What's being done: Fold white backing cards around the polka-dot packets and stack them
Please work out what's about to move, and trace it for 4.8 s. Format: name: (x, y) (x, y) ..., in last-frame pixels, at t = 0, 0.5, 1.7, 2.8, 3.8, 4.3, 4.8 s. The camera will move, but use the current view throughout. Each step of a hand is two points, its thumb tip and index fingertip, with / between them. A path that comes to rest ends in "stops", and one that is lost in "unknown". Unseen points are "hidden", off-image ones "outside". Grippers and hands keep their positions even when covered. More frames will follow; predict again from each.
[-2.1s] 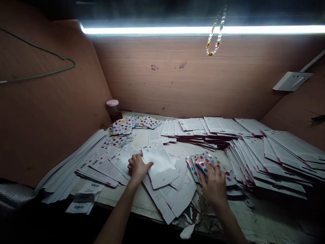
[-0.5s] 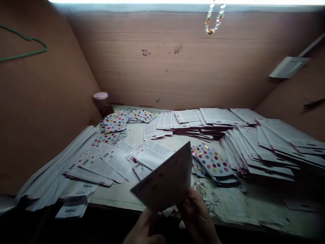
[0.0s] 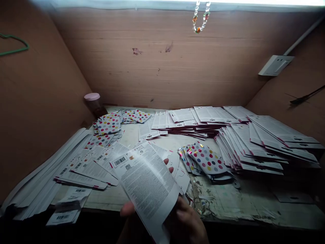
white backing card: (147, 190) (163, 189) (140, 175) (163, 175) stops
polka-dot foil packet: (207, 159) (207, 159) (170, 194) hidden hidden hidden hidden
left hand: (144, 205)/(160, 166) (141, 177)/(157, 166) (120, 169)/(139, 154) (157, 175)/(154, 161) (168, 213)/(165, 187) stops
right hand: (179, 205)/(163, 191) (180, 207)/(173, 206) (185, 209)/(171, 188) (180, 188)/(174, 183) (176, 183)/(176, 186) stops

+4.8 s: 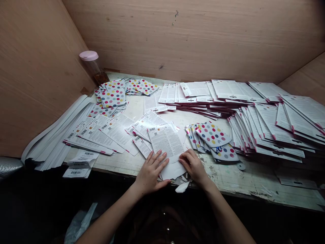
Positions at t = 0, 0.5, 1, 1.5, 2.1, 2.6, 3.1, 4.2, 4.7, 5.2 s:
white backing card: (168, 149) (168, 147) (165, 148) (170, 147) (187, 87) (202, 93) (206, 92) stops
white backing card: hidden hidden (152, 126) (152, 126) (152, 126) (152, 126) (156, 136) (149, 138) (168, 145) (146, 155)
left hand: (169, 180)/(170, 160) (170, 180)/(170, 159) (158, 172)/(165, 167) (151, 179)/(152, 158) (158, 139)/(156, 130) (157, 139)/(160, 136) (155, 137)/(137, 125) (150, 159)/(144, 151) (164, 181)/(158, 161) (114, 155)/(149, 132)
right hand: (181, 158)/(180, 159) (179, 175)/(179, 180) (179, 166)/(175, 164) (186, 162)/(175, 151) (180, 94)/(185, 90) (196, 104)/(200, 99) (176, 142)/(173, 132) (180, 150)/(174, 148) (187, 158)/(179, 152) (199, 141)/(205, 132)

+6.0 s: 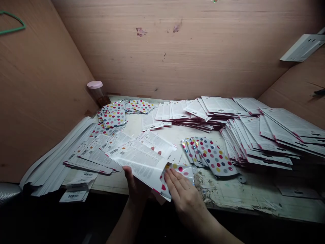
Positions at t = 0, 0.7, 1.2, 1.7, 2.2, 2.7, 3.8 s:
white backing card: (142, 165) (156, 175) (162, 168) (161, 168) (160, 167) (162, 168) (165, 168)
left hand: (120, 165)/(147, 148) (138, 171)/(163, 157) (158, 165)/(146, 152) (171, 202)/(167, 174) (170, 201)/(167, 176) (170, 203)/(167, 176) (164, 188)/(157, 174)
right hand: (177, 189)/(166, 175) (168, 189)/(157, 175) (182, 185)/(177, 182) (175, 172)/(174, 175) (176, 174)/(174, 175) (174, 175)/(174, 178) (171, 193)/(166, 179)

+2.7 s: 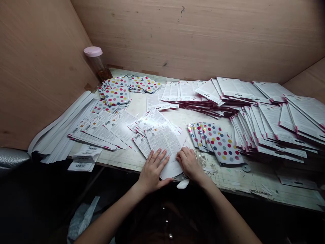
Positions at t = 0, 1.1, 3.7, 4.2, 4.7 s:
white backing card: (165, 149) (169, 149) (208, 89) stops
white backing card: hidden (152, 122) hidden hidden (153, 159)
polka-dot foil packet: (224, 145) (224, 145) (224, 145) (228, 151) (223, 144)
left hand: (172, 180)/(171, 157) (168, 167)/(161, 154) unknown
right hand: (178, 157)/(176, 159) (175, 172)/(171, 159) (200, 177)/(191, 167) (206, 151)/(213, 139) (227, 165)/(224, 145)

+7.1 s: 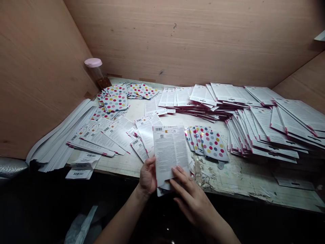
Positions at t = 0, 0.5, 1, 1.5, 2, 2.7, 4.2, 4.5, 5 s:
white backing card: (171, 156) (178, 163) (170, 160) (173, 158) (170, 158) (170, 158) (171, 156) (171, 156) (192, 99)
polka-dot foil packet: (175, 180) (174, 185) (172, 192) hidden hidden hidden hidden hidden hidden
right hand: (181, 193)/(170, 180) (174, 204)/(165, 191) (192, 194)/(180, 188) (171, 192)/(165, 176) (183, 170)/(180, 170) (182, 170)/(183, 172) (183, 173)/(180, 174) (181, 179)/(177, 170) (202, 113)/(195, 106)

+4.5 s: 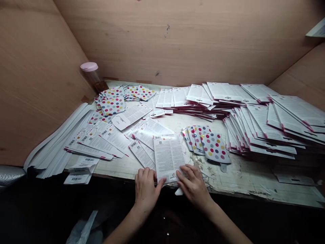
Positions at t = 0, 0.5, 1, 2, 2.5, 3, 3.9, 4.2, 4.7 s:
white backing card: (169, 158) (188, 100) (196, 94) stops
white backing card: (132, 116) (132, 116) (130, 112) (158, 147) (152, 159) (156, 159) (163, 159) (170, 164) (173, 156)
left hand: (164, 177)/(157, 180) (131, 117)/(126, 115) (131, 113)/(127, 108) (144, 156)/(134, 145) unknown
right hand: (180, 180)/(175, 172) (199, 113)/(191, 106) (188, 111)/(188, 100) (183, 157)/(178, 154) (195, 164)/(182, 170) (210, 154)/(209, 142) (160, 186)/(156, 163) (162, 184)/(159, 161) (187, 168)/(183, 163)

